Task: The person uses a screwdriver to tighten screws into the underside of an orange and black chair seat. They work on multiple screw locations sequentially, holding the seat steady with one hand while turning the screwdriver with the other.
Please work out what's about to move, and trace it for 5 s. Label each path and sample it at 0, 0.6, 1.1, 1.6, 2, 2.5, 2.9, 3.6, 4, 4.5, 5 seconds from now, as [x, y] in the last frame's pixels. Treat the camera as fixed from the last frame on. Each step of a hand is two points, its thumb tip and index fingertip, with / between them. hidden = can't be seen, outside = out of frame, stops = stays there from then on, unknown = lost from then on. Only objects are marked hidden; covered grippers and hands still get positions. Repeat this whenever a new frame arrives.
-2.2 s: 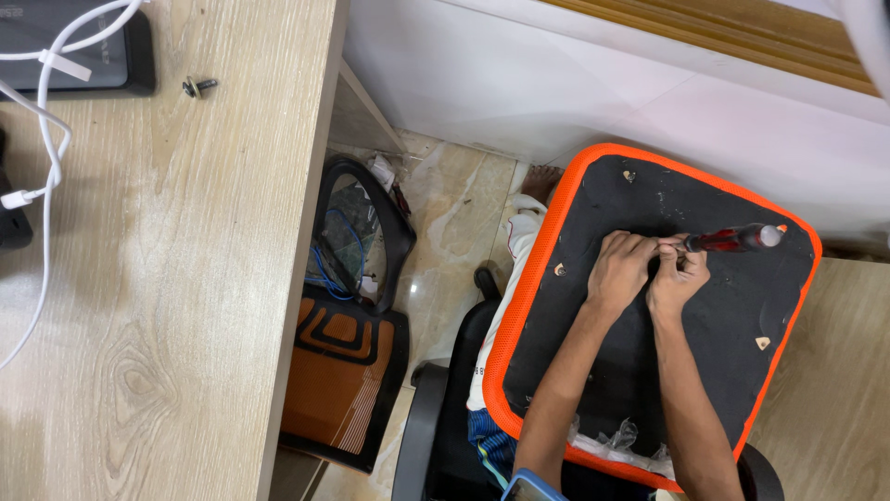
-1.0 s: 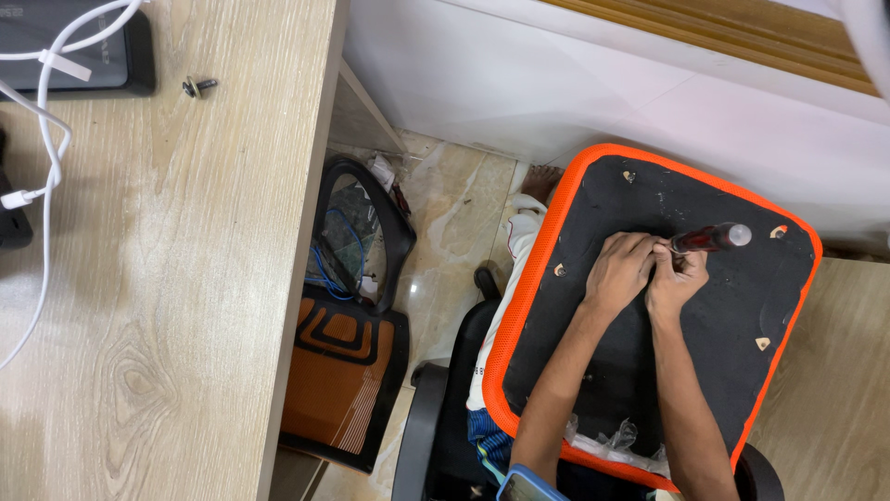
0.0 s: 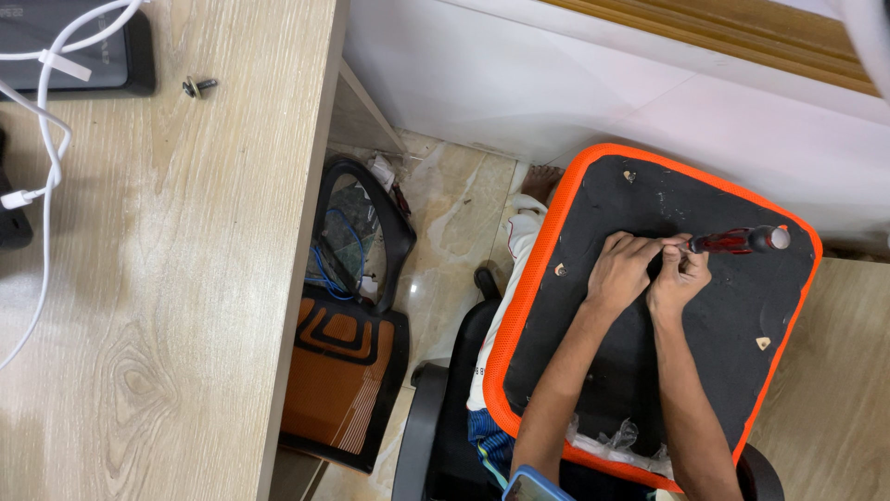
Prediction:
red and black screwdriver: [726, 242] [725, 239] [720, 238] [717, 243] [703, 250] [725, 249] [728, 240] [721, 241] [715, 238] [712, 236] [725, 242]
right hand: [667, 240]/[664, 241] [665, 239]/[661, 241] [665, 240]/[664, 241] [663, 244]/[658, 241] [657, 246]/[663, 242] [669, 244]/[671, 237] [702, 246]/[694, 229] [701, 248]/[682, 232] [680, 240]/[683, 231] [679, 237]/[679, 233] [697, 246]/[696, 235]

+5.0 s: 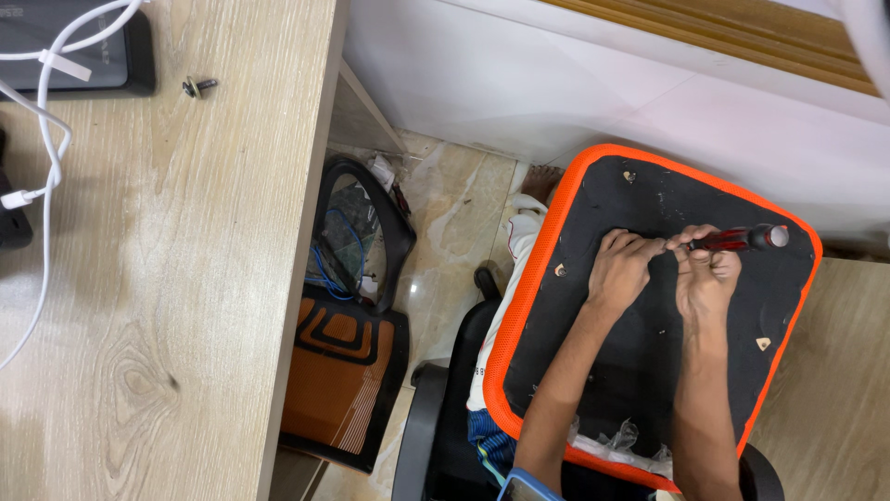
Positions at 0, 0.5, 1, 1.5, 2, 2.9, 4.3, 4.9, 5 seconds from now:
red and black screwdriver: [725, 241] [723, 245] [722, 246] [704, 286] [681, 254] [662, 240] [654, 251] [643, 259] [641, 259]
left hand: [643, 260]/[660, 241] [641, 259]/[657, 248] [644, 259]/[659, 241] [618, 257]/[634, 240] [564, 252]/[547, 218] [571, 242]/[576, 229] [584, 262]/[593, 252] [587, 270]/[604, 255] [586, 269]/[602, 255]
right hand: [696, 245]/[695, 235] [697, 255]/[690, 228] [688, 240]/[690, 237] [678, 280]/[682, 264] [668, 271]/[656, 244] [630, 251]/[630, 239] [636, 253]/[639, 237] [620, 241]/[625, 269] [614, 244]/[624, 271]

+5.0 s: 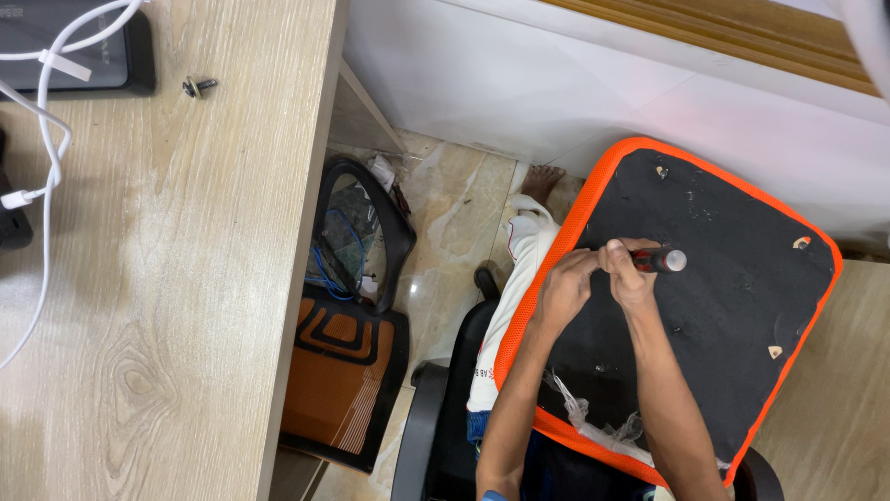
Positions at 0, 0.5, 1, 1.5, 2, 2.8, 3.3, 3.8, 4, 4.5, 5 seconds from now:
red and black screwdriver: [641, 259] [646, 258] [636, 249] [644, 242] [636, 244] [618, 251] [651, 246] [628, 257] [615, 260] [628, 256] [635, 252]
right hand: [614, 244]/[624, 271] [630, 248]/[624, 251] [611, 253]/[621, 239] [614, 254]/[628, 239] [601, 248]/[614, 233] [593, 255]/[604, 249] [602, 252]/[604, 251] [601, 255]/[598, 256] [594, 257]/[603, 255] [597, 257]/[599, 256] [606, 253]/[599, 254]

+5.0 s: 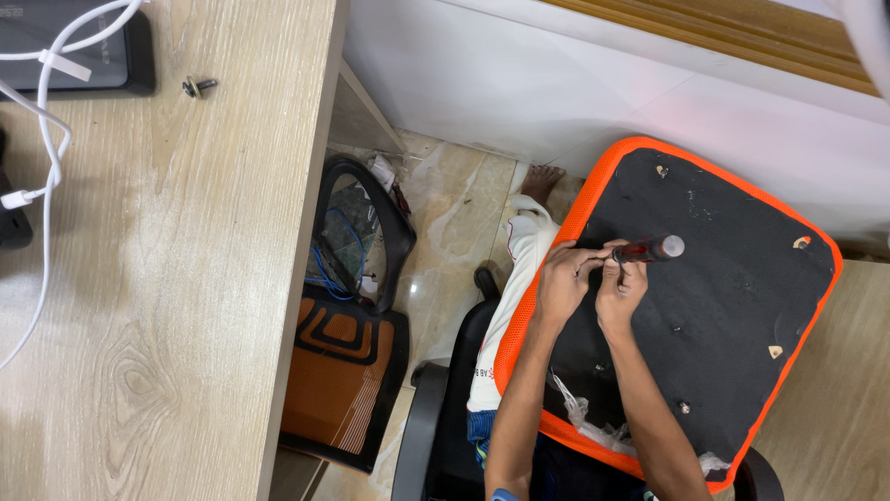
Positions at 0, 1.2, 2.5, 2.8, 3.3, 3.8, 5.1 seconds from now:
red and black screwdriver: [636, 252] [625, 248] [637, 258] [627, 263] [657, 249] [624, 251] [646, 258]
right hand: [606, 253]/[599, 254] [602, 253]/[600, 252] [600, 255]/[598, 255] [604, 256]/[601, 255] [607, 253]/[618, 251] [594, 257]/[600, 254] [607, 258]/[602, 259]

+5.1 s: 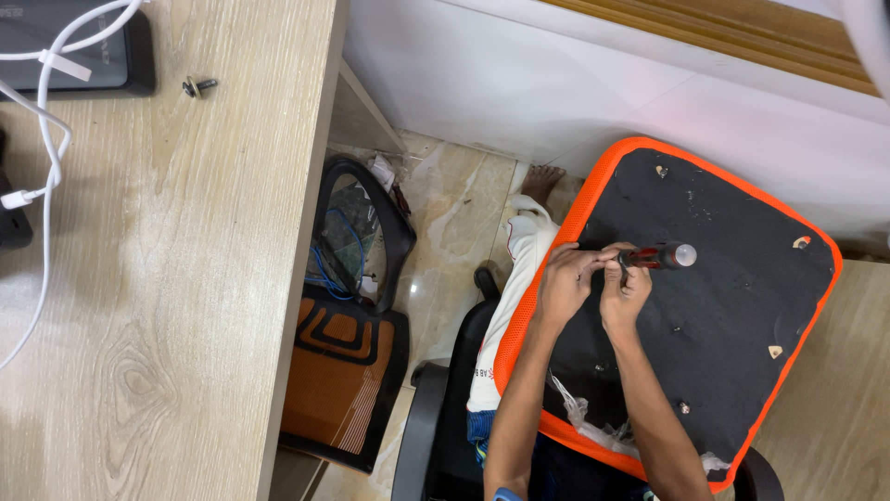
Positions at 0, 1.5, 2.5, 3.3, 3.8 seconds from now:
red and black screwdriver: [645, 257] [641, 258] [623, 258] [649, 222] [600, 216]
right hand: [607, 257]/[602, 258] [601, 256]/[616, 254] [608, 256]/[605, 257] [637, 249]/[625, 255] [622, 254]/[622, 244]

